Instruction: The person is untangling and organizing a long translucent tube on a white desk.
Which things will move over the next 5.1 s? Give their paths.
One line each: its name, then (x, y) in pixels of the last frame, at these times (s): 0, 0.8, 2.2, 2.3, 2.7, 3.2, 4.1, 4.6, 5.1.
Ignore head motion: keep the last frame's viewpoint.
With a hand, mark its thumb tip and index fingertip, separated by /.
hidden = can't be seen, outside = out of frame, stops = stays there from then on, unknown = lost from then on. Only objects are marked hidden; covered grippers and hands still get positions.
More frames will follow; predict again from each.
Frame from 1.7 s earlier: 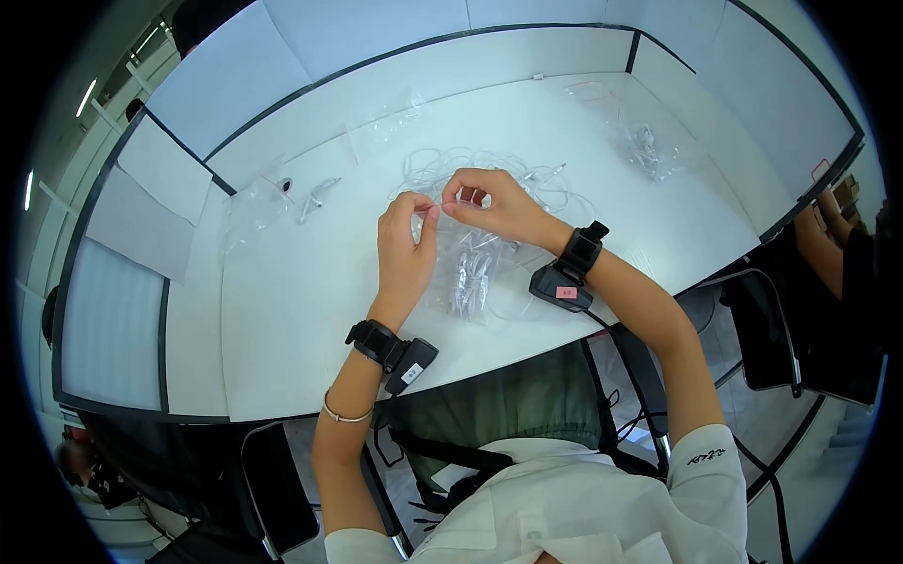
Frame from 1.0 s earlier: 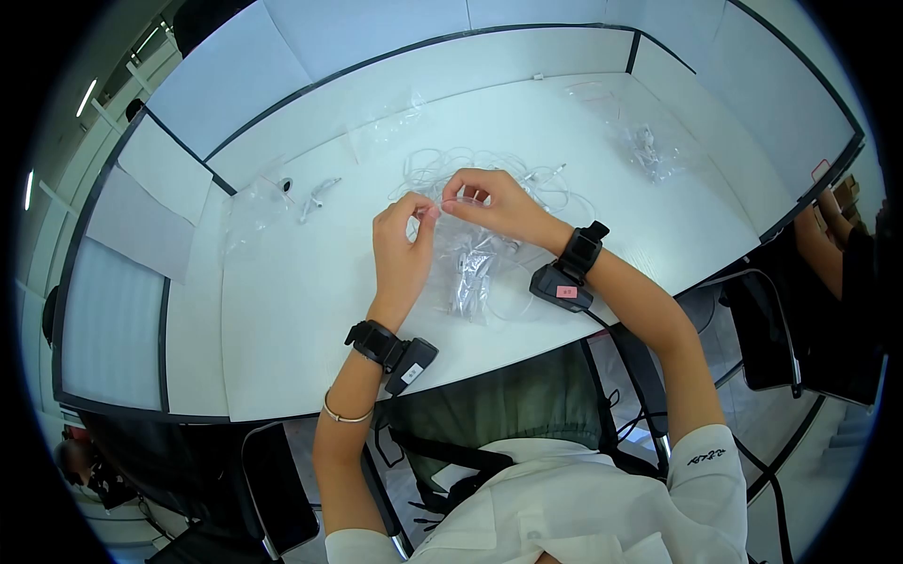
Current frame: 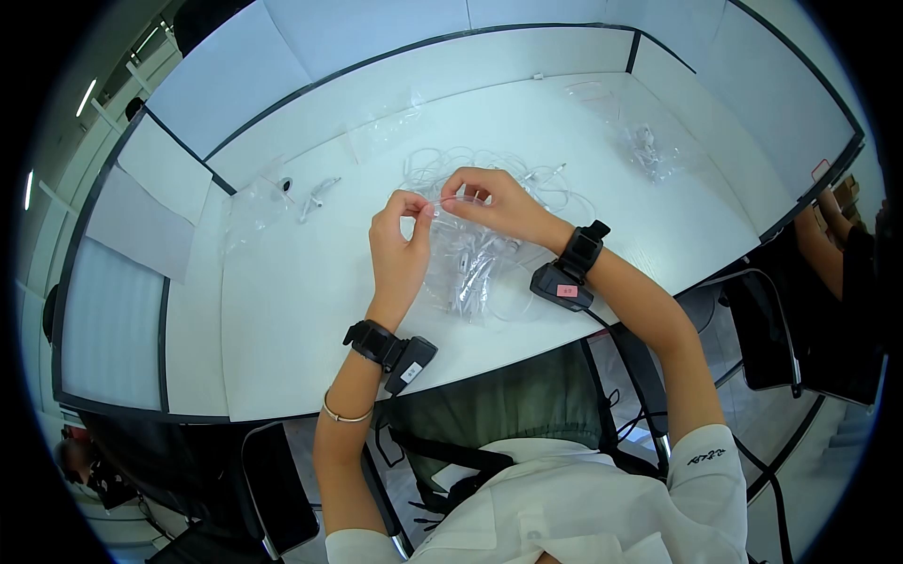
clear zip bag with coiled white cables: (467, 258) (471, 259) (457, 211) (486, 160) (580, 112) stops
tangled bunch of white cables: (497, 235) (497, 235) (497, 235) (497, 235) (497, 235) (497, 235) (497, 235) (468, 221) (462, 223)
left hand: (430, 206)/(425, 209) (434, 209)/(430, 208) (406, 195)/(390, 176) (414, 196)/(386, 170) (419, 212)/(396, 180) (418, 226)/(406, 205) (398, 208)/(379, 178) (335, 225)/(319, 207) (338, 207)/(334, 200)
right hand: (450, 208)/(450, 203) (450, 207)/(454, 205) (455, 189)/(460, 204) (506, 126)/(493, 141) (522, 123)/(509, 113) (481, 198)/(468, 166) (481, 197)/(471, 173) (481, 196)/(470, 174) (475, 184)/(471, 173)

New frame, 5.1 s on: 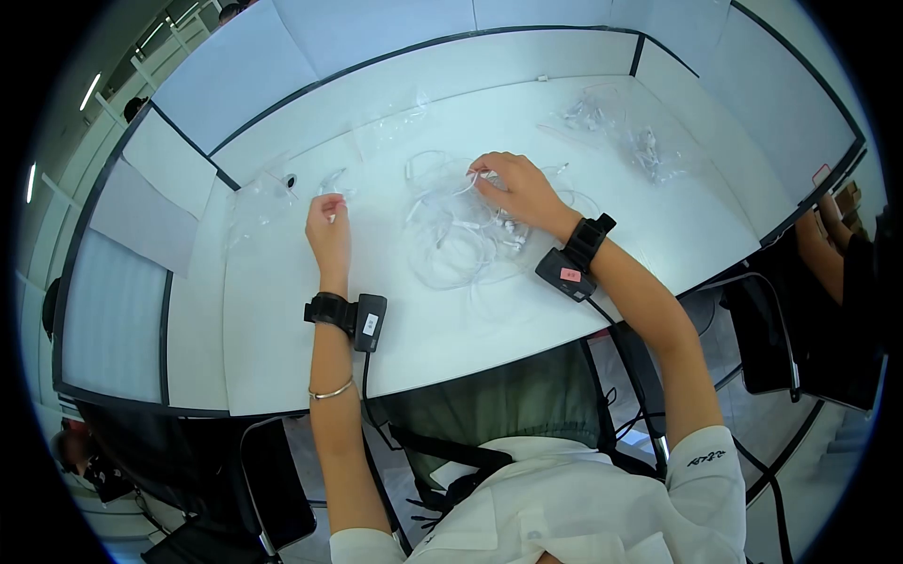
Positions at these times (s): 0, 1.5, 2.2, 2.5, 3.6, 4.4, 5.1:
tangled bunch of white cables: (466, 220) (408, 226) (411, 217) (415, 213) (427, 206) (409, 211) (405, 207)
left hand: (342, 204)/(339, 197) (303, 208)/(304, 187) (401, 215)/(382, 193) (377, 194)/(369, 182) (381, 199)/(378, 199) (390, 205)/(381, 192) (372, 218)/(364, 188)
right hand: (478, 183)/(475, 172) (581, 108)/(612, 74) (621, 101)/(585, 108) (645, 116)/(619, 106) (520, 118)/(494, 149) (571, 91)/(573, 111) (616, 107)/(610, 127)

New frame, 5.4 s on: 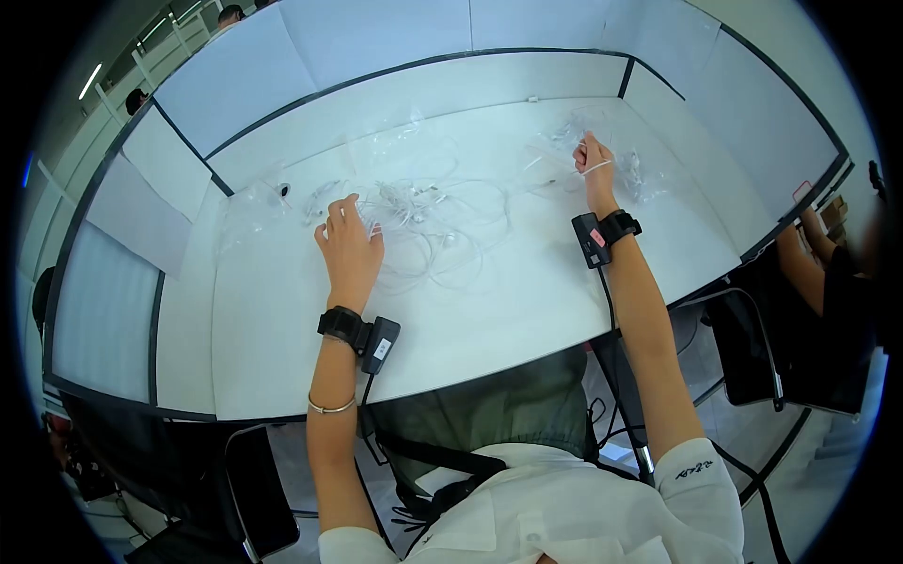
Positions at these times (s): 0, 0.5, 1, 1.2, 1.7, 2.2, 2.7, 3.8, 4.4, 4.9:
left hand: (372, 229)/(356, 197) (379, 230)/(362, 200) (382, 232)/(364, 201) (384, 234)/(366, 202) (395, 233)/(369, 188) (412, 234)/(373, 178) (408, 244)/(384, 188) (406, 248)/(377, 199) stops
right hand: (586, 129)/(583, 150) (571, 136)/(567, 155) (562, 140)/(563, 163) (560, 143)/(563, 168) (555, 148)/(558, 170) (542, 154)/(546, 173) (529, 172)/(537, 183) (516, 172)/(524, 181) stops

